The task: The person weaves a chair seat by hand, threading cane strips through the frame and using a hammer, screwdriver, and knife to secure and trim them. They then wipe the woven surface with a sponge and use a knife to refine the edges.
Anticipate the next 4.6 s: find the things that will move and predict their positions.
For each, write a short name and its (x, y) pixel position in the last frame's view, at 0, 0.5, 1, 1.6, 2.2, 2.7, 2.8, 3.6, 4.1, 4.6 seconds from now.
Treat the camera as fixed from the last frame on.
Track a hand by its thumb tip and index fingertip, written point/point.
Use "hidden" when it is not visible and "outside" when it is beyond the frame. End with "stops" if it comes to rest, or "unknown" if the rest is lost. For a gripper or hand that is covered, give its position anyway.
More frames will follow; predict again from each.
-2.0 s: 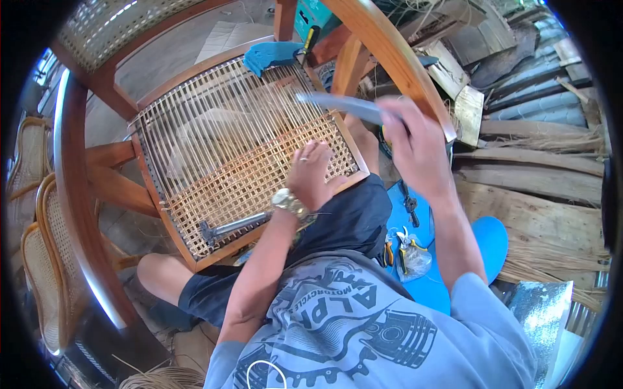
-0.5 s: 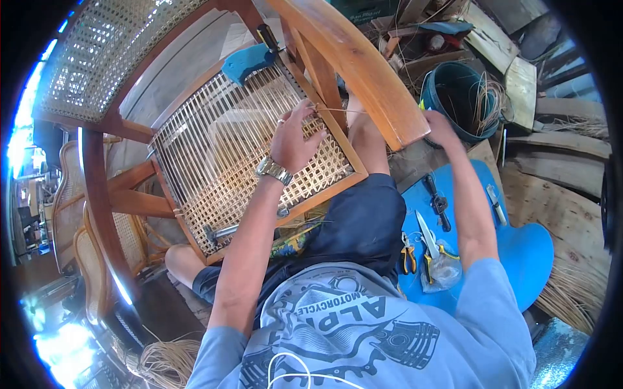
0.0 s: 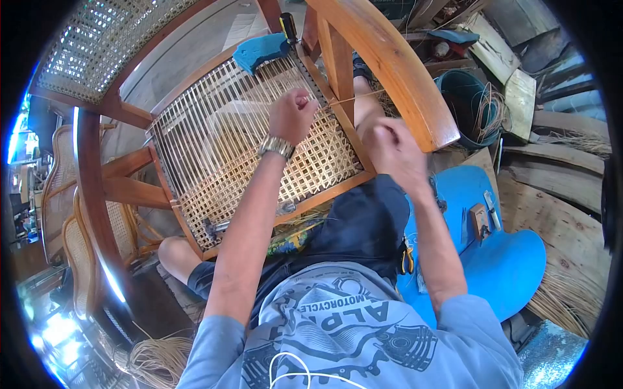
steel knife: (425, 232) (425, 232) (425, 232) (425, 232) (425, 232) (430, 231) (435, 229) (450, 216) stops
yellow-handled pruning shears: (431, 257) (431, 257) (431, 257) (431, 257) (431, 257) (431, 257) (431, 257) (436, 258) (457, 262) (387, 148)
left hand: (318, 104)/(306, 93) (321, 104)/(317, 104) (327, 106)/(319, 103) (328, 99)/(329, 97) (362, 85)/(366, 80) (356, 103)/(366, 103) (357, 103)/(366, 102) (363, 106)/(372, 106) (381, 98)/(378, 85) (376, 101)/(381, 94)
right hand: (377, 132)/(376, 125) (326, 108)/(329, 106) (352, 97)/(352, 94) (443, 231)/(447, 231) (418, 258)/(438, 246) (433, 250)/(437, 242) (442, 248)/(444, 242) (432, 264)/(438, 245) (457, 260)/(449, 261) (381, 160)/(388, 144)

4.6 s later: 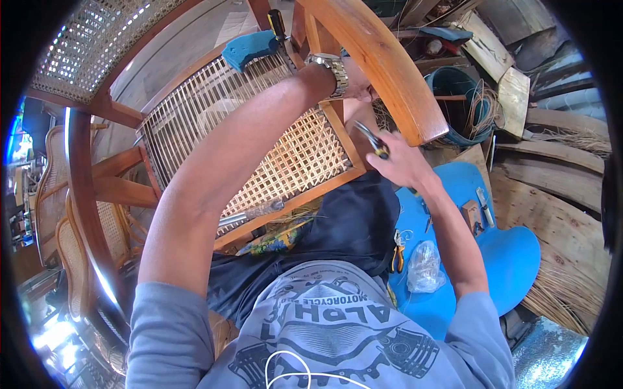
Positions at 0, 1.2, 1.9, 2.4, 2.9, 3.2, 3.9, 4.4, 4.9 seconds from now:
yellow-handled pruning shears: (376, 144) (433, 235) stops
thin cane weaving strip: (333, 99) (319, 101) (326, 98) (325, 95) (323, 97) stops
left hand: (365, 97)/(370, 90) (287, 146)/(282, 152) (316, 103)/(314, 98) (317, 102)/(315, 97) (319, 103)/(318, 101) (320, 100)/(319, 96) (317, 101)/(316, 98) stops
right hand: (370, 157)/(377, 140) (348, 161)/(364, 127) (334, 102)/(336, 92) (336, 105)/(332, 96) (328, 105)/(321, 97) (329, 105)/(322, 98) (329, 113)/(320, 98) (334, 113)/(326, 97) (329, 111)/(320, 99)

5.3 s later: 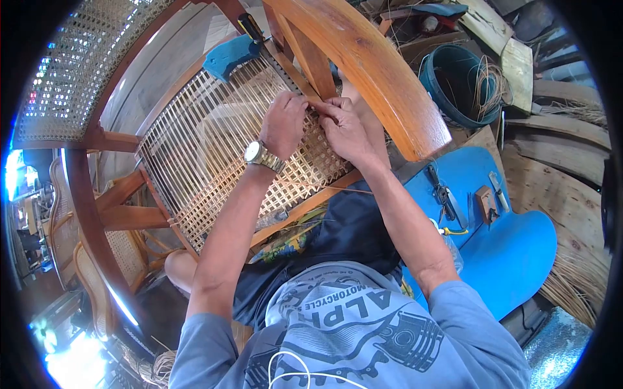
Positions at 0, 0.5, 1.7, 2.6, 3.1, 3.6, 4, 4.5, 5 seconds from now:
right hand: (320, 118)/(310, 104) (345, 124)/(344, 106) (324, 117)/(312, 103) (340, 109)/(338, 102) stops

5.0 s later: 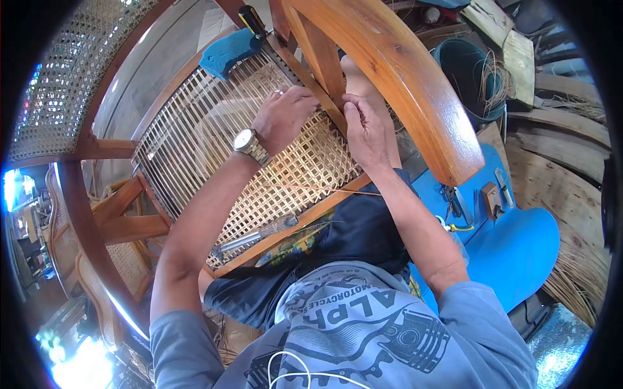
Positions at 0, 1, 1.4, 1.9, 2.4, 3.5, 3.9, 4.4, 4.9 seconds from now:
left hand: (310, 115)/(317, 103) (313, 102)/(309, 100) (312, 105)/(311, 98) (312, 112)/(316, 102) (315, 105)/(314, 99) (310, 99)/(318, 96) (312, 101)/(313, 96) (317, 97)/(305, 89) (294, 120)/(295, 105)
right hand: (349, 106)/(345, 99) (347, 107)/(345, 98) (348, 106)/(345, 98) (347, 107)/(346, 98) (348, 107)/(348, 97) (477, 223)/(480, 218) (447, 214)/(450, 216) (474, 241)/(476, 240) (470, 231)/(472, 228)

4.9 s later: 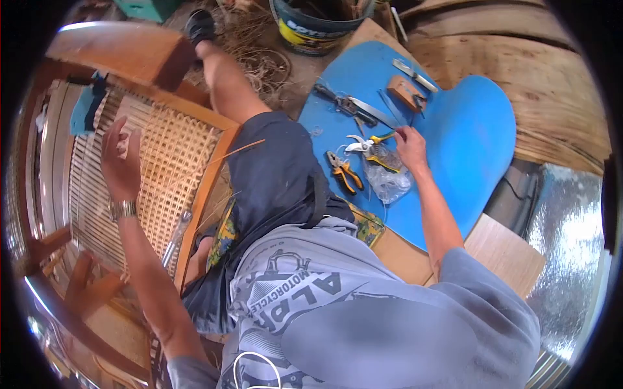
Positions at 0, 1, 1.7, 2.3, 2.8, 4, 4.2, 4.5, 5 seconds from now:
black and yellow screwdriver: (82, 80) (82, 80) hidden (243, 77) (179, 74) (133, 110) (121, 105) (162, 90) (170, 75)
left hand: (139, 131)/(134, 119) (98, 222)/(93, 216) (39, 106)/(36, 115) (126, 135)/(120, 130) (149, 111)/(148, 107) (150, 112)/(151, 110) (152, 112)/(155, 108) (151, 107)/(156, 101) (149, 111)/(149, 103)
right hand: (396, 134)/(398, 130) (342, 180)/(345, 155) (239, 145)/(233, 114) (215, 95)/(213, 86) (163, 84)/(166, 75) (129, 126)/(134, 111) (122, 118)/(127, 106) (148, 111)/(147, 99) (151, 93)/(159, 85)

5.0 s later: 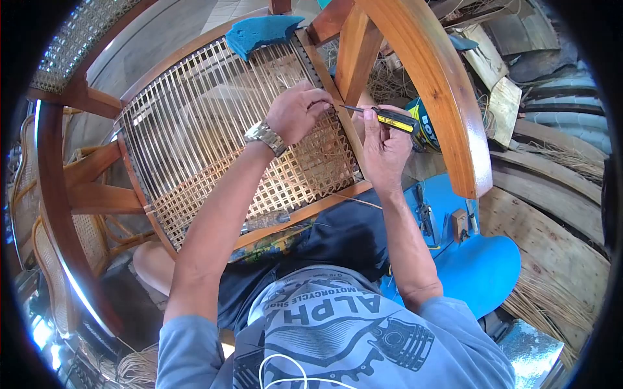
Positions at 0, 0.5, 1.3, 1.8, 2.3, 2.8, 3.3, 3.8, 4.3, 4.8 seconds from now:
black and yellow screwdriver: (391, 119) (383, 119) (378, 118) (334, 94) (400, 131) (388, 125) (372, 138) (342, 146) (382, 137) (363, 158)
left hand: (324, 107)/(329, 101) (328, 109)/(326, 105) (325, 112)/(325, 105) (323, 102)/(322, 100) (328, 104)/(322, 96) (329, 107)/(323, 100) (329, 106)/(323, 99) (328, 105)/(324, 97) (324, 101)/(323, 98) (319, 102)/(315, 100)
right hand: (366, 112)/(373, 112) (361, 113)/(365, 113) (354, 115)/(361, 113) (323, 100)/(339, 93) (367, 122)/(376, 116) (366, 119)/(368, 114) (350, 129)/(356, 120) (334, 141)/(340, 127) (351, 125)/(362, 114) (342, 143)/(357, 135)

